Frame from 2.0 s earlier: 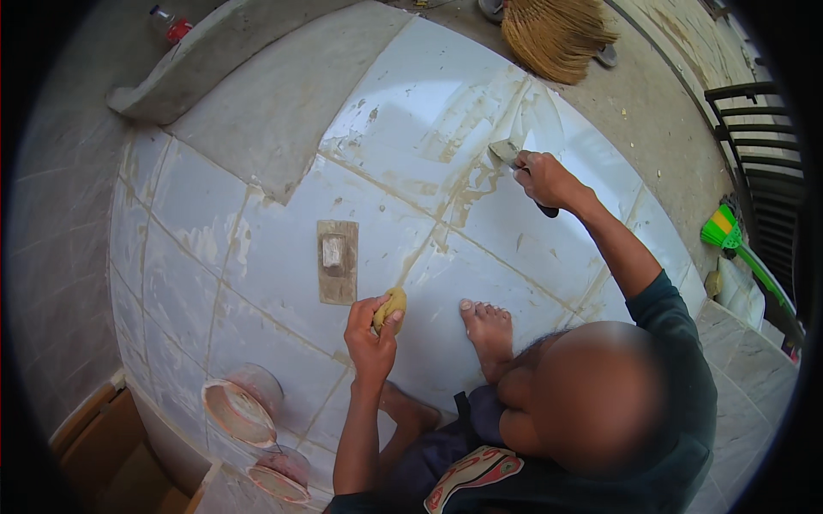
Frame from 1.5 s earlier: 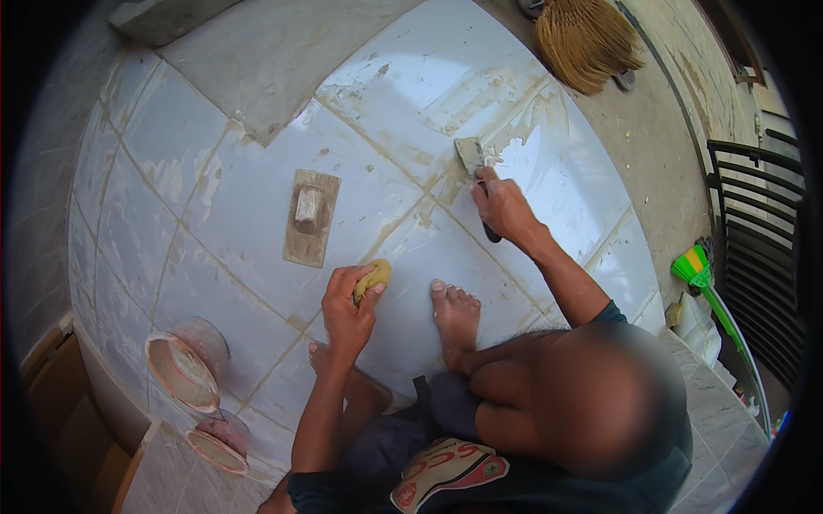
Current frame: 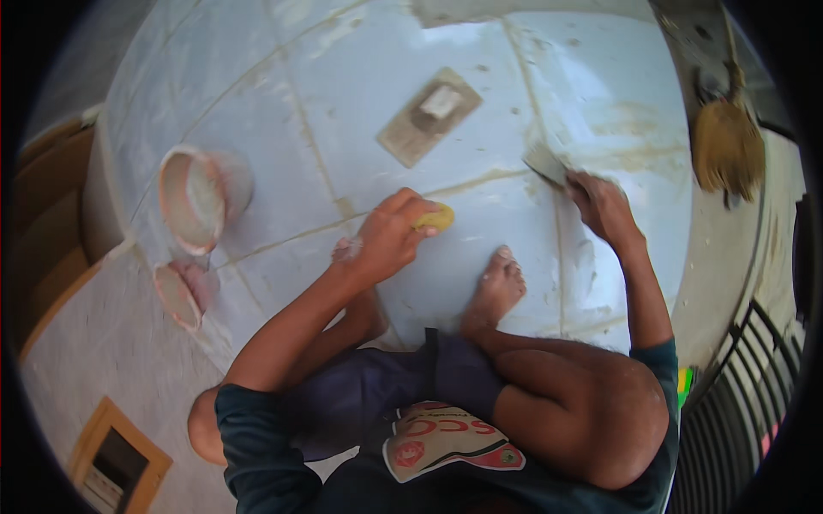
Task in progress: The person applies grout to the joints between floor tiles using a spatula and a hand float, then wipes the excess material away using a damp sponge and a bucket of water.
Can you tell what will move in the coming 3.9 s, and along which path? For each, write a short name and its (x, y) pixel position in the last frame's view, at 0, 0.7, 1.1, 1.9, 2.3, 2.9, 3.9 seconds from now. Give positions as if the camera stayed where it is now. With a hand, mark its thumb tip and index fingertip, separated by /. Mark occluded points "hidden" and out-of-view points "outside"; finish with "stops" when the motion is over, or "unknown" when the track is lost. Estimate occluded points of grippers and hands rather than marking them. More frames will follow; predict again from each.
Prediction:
black-handled putty knife: (556, 172) (318, 118) (186, 180) (184, 180) (178, 274) (191, 310) (191, 310)
yellow sponge: (433, 218) (186, 212) (224, 195) hidden hidden hidden hidden
yellow sponge: hidden hidden (484, 394) (484, 394) (484, 394) (484, 394) (425, 309)
left hand: (425, 228)/(426, 208) (192, 212)/(182, 198) (220, 212)/(204, 188) (265, 334)/(262, 321) (378, 434)/(384, 427) (521, 438)/(520, 436) (348, 423)/(338, 398)
right hand: (576, 191)/(574, 176) (395, 117)/(376, 84) (208, 175)/(203, 169) (200, 168)/(216, 159) (190, 268)/(191, 260) (368, 195)/(372, 166) (338, 386)/(336, 353)

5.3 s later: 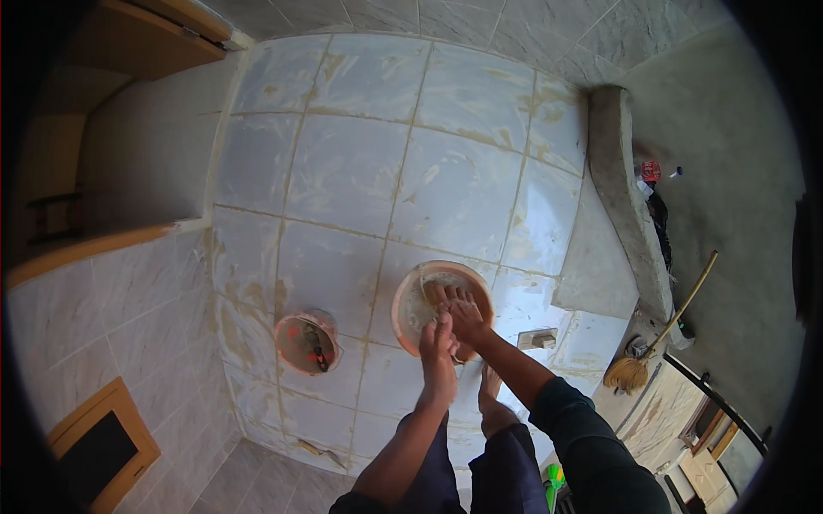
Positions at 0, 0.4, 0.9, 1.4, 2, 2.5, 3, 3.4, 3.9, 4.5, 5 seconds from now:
yellow sponge: (436, 294) hidden hidden hidden (284, 70) (248, 51) (254, 65) (271, 45) (269, 47) (344, 37) (280, 40)
orange bucket of water: (441, 308) (439, 210) (342, 112) (255, 104) (237, 108) (246, 110) stops
left hand: (441, 317)/(445, 317) (458, 221)/(456, 233) (351, 64)/(356, 93) (249, 56)/(255, 77) (217, 88)/(225, 99) (234, 174)/(231, 173) (249, 170)/(241, 173) stops
right hand: (436, 314)/(436, 288) (444, 241)/(441, 232) (373, 155)/(377, 131) (287, 125)/(291, 123) (247, 60)/(258, 64) (245, 56)/(241, 50) (251, 58)/(250, 55) (270, 50)/(269, 48) (267, 45)/(269, 45) (335, 44)/(333, 41) (296, 45)/(290, 43)

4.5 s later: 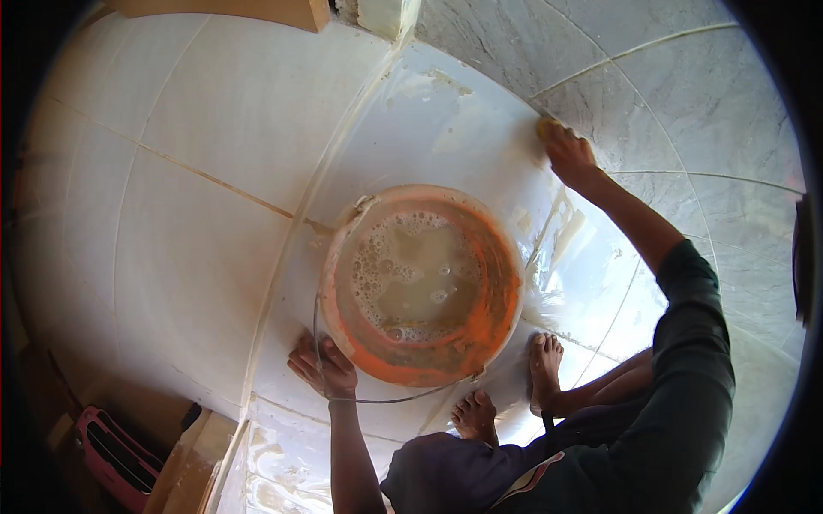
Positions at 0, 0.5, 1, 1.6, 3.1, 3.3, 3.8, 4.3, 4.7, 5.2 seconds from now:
yellow sponge: (547, 127) (450, 58) (593, 171) (640, 233) (587, 177) (492, 288) (565, 218) (547, 204) (564, 184) (564, 161)
left hand: (337, 342)/(306, 336) (334, 339)/(301, 333) (320, 333)/(296, 328) (325, 332)/(297, 331) (325, 329)/(305, 329) (313, 332)/(295, 332) (318, 331)/(301, 331) (324, 329)/(302, 327) stops
right hand: (552, 148)/(544, 133) (481, 93)/(470, 79) (602, 190)/(587, 165) (636, 248)/(635, 225) (560, 226)/(555, 211) (527, 279)/(518, 265) (571, 236)/(570, 229) (555, 221)/(554, 210) (566, 202)/(566, 195) (564, 191)/(562, 173)

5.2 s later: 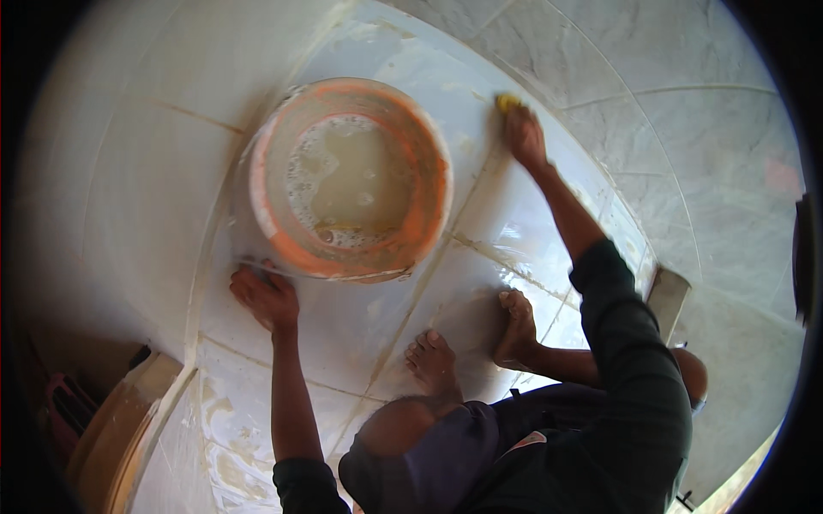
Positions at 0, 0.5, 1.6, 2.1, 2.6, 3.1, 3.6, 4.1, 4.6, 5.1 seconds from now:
yellow sponge: (508, 104) (474, 71) (252, 190) (260, 156) (242, 180) (243, 206) (262, 142) (273, 134) (268, 130) (395, 181)
orange bucket of water: (351, 179) (351, 179) (254, 353) (253, 356) (252, 350) stops
left hand: (270, 261)/(252, 261) (275, 266)/(257, 252) (288, 421)/(264, 403) (281, 426)/(261, 405) (292, 390)/(267, 404) (305, 375)/(271, 395) (304, 378)/(269, 397) (310, 373)/(270, 393) stops
right hand: (510, 133)/(506, 116) (483, 86)/(477, 68) (278, 187)/(261, 174) (295, 160)/(272, 150) (244, 180)/(246, 183) (239, 205)/(246, 205) (292, 144)/(277, 135) (305, 145)/(285, 139) (306, 134)/(276, 134) (418, 179)/(397, 171)

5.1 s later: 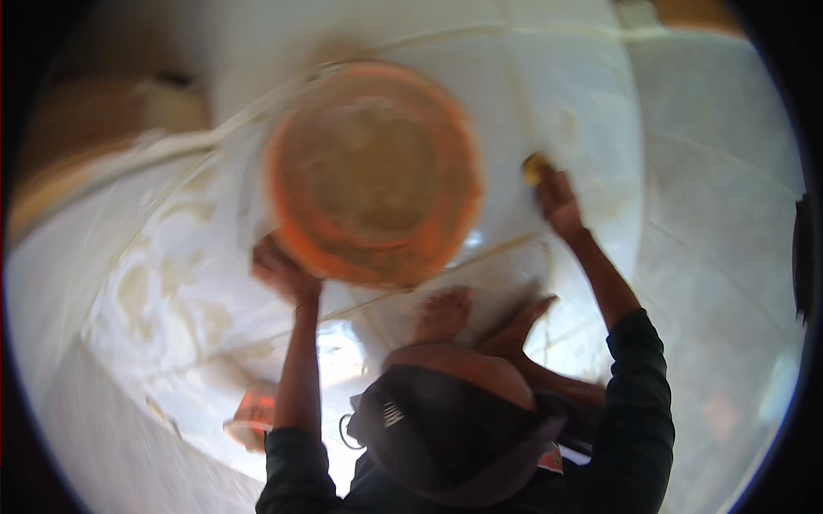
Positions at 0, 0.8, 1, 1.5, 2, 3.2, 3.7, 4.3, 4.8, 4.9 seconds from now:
yellow sponge: (534, 168) (433, 135) (434, 141) (439, 160) (444, 180) (424, 186) (429, 194) (429, 204) (436, 201) (429, 204)
left hand: (318, 249)/(266, 233) (317, 214)/(289, 207) unknown
right hand: (548, 184)/(544, 165) (452, 144)/(432, 123) (420, 141)/(404, 126) (431, 151)/(413, 133) (439, 186)/(437, 165) (418, 196)/(415, 171) (424, 203)/(414, 177) (426, 210)/(416, 185) (431, 215)/(424, 190) (424, 219)/(417, 194)

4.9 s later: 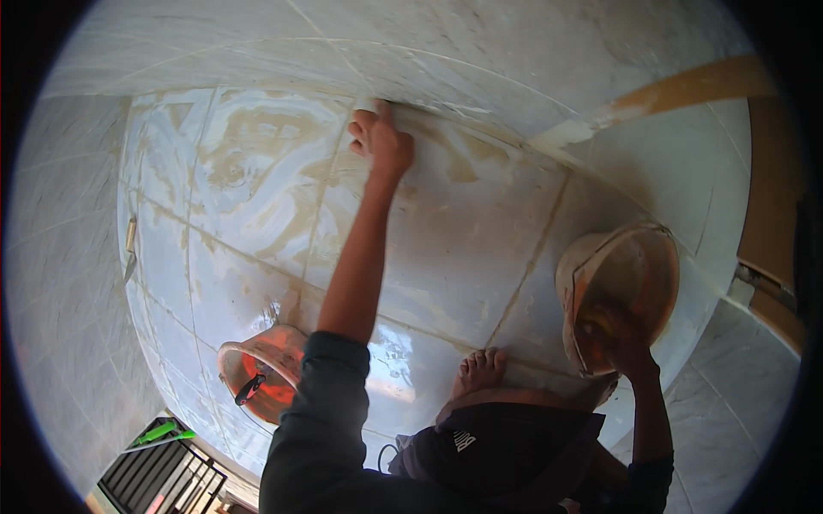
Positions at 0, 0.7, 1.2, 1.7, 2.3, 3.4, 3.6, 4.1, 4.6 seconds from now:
yellow sponge: (598, 323) (591, 326) (586, 321) stops
left hand: (393, 137)/(376, 101) (484, 191)/(469, 139) (492, 169)/(471, 124) (501, 151)/(482, 127) (505, 176)/(482, 132) (510, 185)/(487, 139) (513, 170)/(488, 137) (504, 191)/(504, 145) (486, 175)/(511, 139)

